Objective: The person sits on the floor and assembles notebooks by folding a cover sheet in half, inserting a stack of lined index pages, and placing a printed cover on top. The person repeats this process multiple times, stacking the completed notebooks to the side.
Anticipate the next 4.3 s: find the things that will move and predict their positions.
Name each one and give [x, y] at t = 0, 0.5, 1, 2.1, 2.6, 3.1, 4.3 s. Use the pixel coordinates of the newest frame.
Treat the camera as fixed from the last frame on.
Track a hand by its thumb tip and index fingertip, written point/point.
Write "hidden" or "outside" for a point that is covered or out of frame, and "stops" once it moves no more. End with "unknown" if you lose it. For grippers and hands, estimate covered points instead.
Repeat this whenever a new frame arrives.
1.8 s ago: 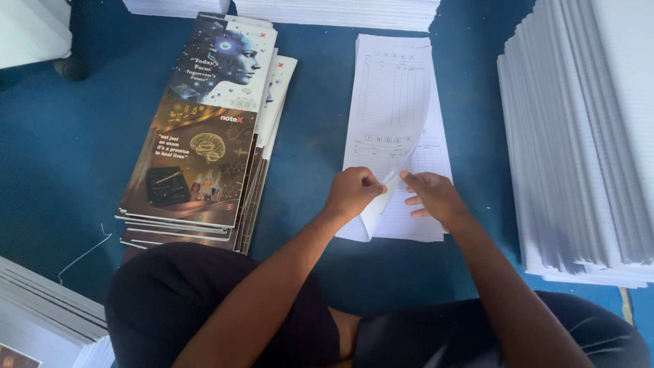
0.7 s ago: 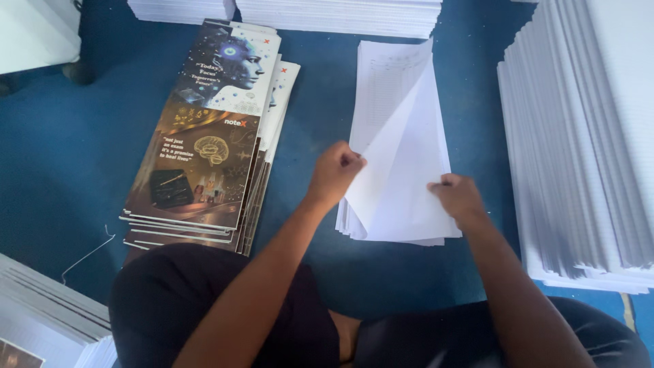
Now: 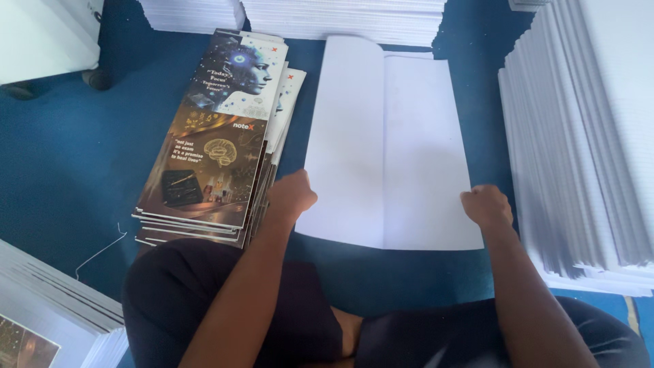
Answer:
bundle of lined pages: [628, 107] [628, 107] [628, 107] [628, 107] outside [645, 131] [648, 146]
left hand: [305, 194]/[304, 183] [303, 202]/[305, 196] [302, 201]/[302, 197] [379, 195]/[376, 196] [431, 206]/[432, 205] [601, 228]/[564, 200] [583, 213]/[577, 209]
right hand: [466, 196]/[474, 192] [470, 208]/[472, 208] [463, 211]/[471, 212] [599, 181]/outside [604, 172]/[646, 156] [596, 161]/[639, 165] outside

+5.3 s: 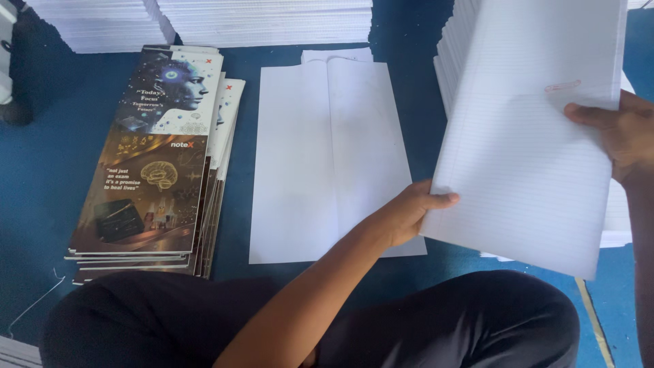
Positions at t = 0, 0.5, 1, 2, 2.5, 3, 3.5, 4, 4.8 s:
folded white index sheet: [333, 158] [333, 158] [330, 162] [320, 164] [317, 158] [335, 160] [359, 158] [347, 151] [346, 153]
bundle of lined pages: [536, 123] [465, 119] [414, 130] [390, 144] [375, 150] [372, 153] hidden hidden hidden
left hand: [460, 197]/[459, 186] [386, 193]/[384, 193] [281, 187]/[257, 185] [267, 183]/[265, 179] [285, 168]/[282, 165] [309, 152]/[327, 167] [312, 179]/[305, 176] [297, 160]/[302, 154] [291, 155]/[306, 155]
right hand: [565, 110]/[575, 93] [494, 115]/[501, 94] [434, 135]/[436, 118] [404, 143]/[408, 132] [393, 150]/[396, 140] [385, 156]/[388, 144] [385, 160]/[385, 150] [373, 157]/[373, 148] [365, 157]/[362, 147]

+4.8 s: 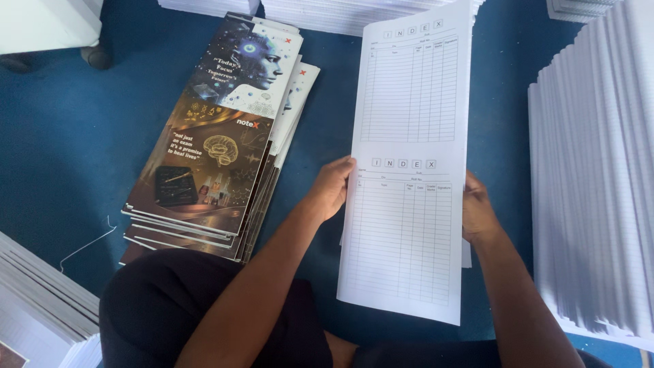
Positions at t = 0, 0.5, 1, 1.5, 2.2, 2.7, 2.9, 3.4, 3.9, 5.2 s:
folded white index sheet: [409, 166] [406, 166] [404, 169] [402, 168] [397, 171] [394, 169] [395, 171] [399, 175] [413, 169] [400, 194]
left hand: [353, 157]/[367, 160] [349, 152]/[363, 148] [346, 152]/[361, 155] [349, 146]/[363, 154] [367, 160]/[372, 163] [364, 162]/[370, 154] [366, 164]/[370, 155] [370, 170]/[372, 160] [356, 155]/[362, 157] [373, 190]/[369, 196]
right hand: [437, 177]/[433, 165] [432, 178]/[431, 170] [430, 182]/[430, 172] [428, 183]/[428, 175] [425, 183]/[423, 179] [442, 161]/[425, 163] [472, 158]/[432, 169] [419, 178]/[428, 169] [438, 171]/[444, 161] [419, 192]/[425, 186]

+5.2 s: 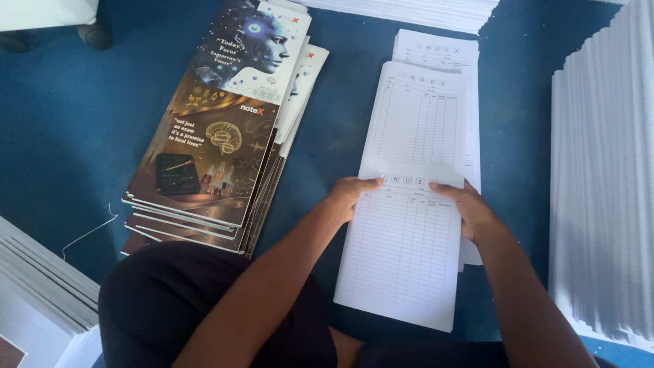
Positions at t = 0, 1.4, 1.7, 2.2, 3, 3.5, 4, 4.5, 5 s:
folded white index sheet: [409, 186] [427, 180] [426, 180] [430, 180] [444, 181] [470, 173] [517, 168] [484, 164] [461, 179]
printed noteX notebook cover: [230, 100] [231, 106] [231, 109] [235, 105] [373, 158] [377, 164] [375, 168] [399, 163] [419, 172]
left hand: [381, 181]/[376, 187] [272, 167]/[252, 124] [277, 161]/[253, 127] [272, 146]/[265, 136] [389, 189]/[379, 189] [398, 200]/[387, 201] [393, 196]/[388, 201] [407, 192]/[401, 192] [433, 207]/[427, 204]
right hand: [429, 185]/[436, 178] [446, 180]/[454, 168] [447, 181]/[456, 169] [451, 181]/[460, 170] [465, 181]/[476, 168] [496, 173]/[509, 162] [546, 163]/[559, 145] [506, 166]/[518, 152] [461, 180]/[470, 170]

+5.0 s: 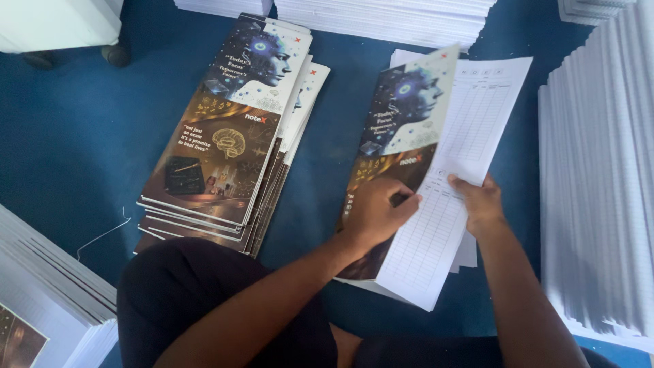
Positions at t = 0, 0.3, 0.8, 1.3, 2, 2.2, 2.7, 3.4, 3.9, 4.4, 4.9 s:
folded white index sheet: [452, 179] [450, 200] [492, 138] [481, 119] hidden hidden hidden hidden hidden hidden hidden
printed noteX notebook cover: [396, 158] [410, 172] [417, 166] [408, 161] [409, 159] [410, 157] [413, 156] [419, 156] [426, 155] [426, 156] [425, 151]
left hand: [420, 199]/[415, 198] [438, 226]/[429, 218] [356, 152]/[350, 149] [349, 141]/[359, 141] [349, 140]/[361, 142] [350, 140]/[362, 142] [353, 141]/[365, 143] [358, 142]/[374, 147] [364, 142]/[377, 150] [369, 145]/[378, 149] [372, 142]/[377, 146]
right hand: [451, 180]/[460, 171] [448, 181]/[450, 171] [457, 177]/[458, 167] [443, 184]/[445, 161] [441, 182]/[443, 164] [439, 181]/[441, 165] [441, 177]/[442, 166] [455, 179]/[451, 171] [468, 177]/[459, 175] [467, 181]/[465, 174] [483, 163]/[473, 159]

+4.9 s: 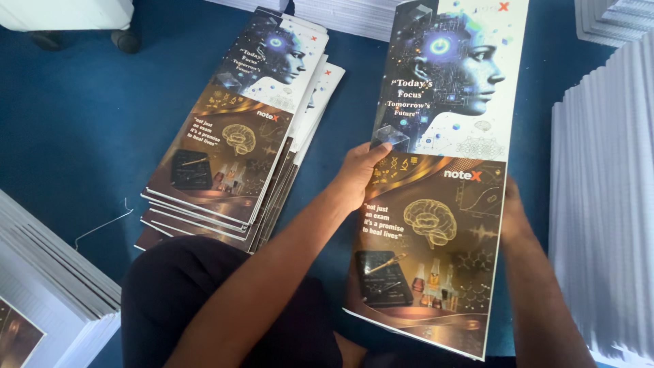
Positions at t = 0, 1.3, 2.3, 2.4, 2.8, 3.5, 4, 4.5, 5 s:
printed noteX notebook cover: [439, 158] [408, 141] [14, 118] outside outside outside outside outside outside
left hand: [389, 146]/[392, 150] [353, 109]/[352, 97] outside outside outside outside outside outside outside
right hand: [496, 175]/[485, 170] [474, 176]/[461, 151] [138, 194]/[139, 151] [92, 202]/[94, 157] outside outside outside outside outside

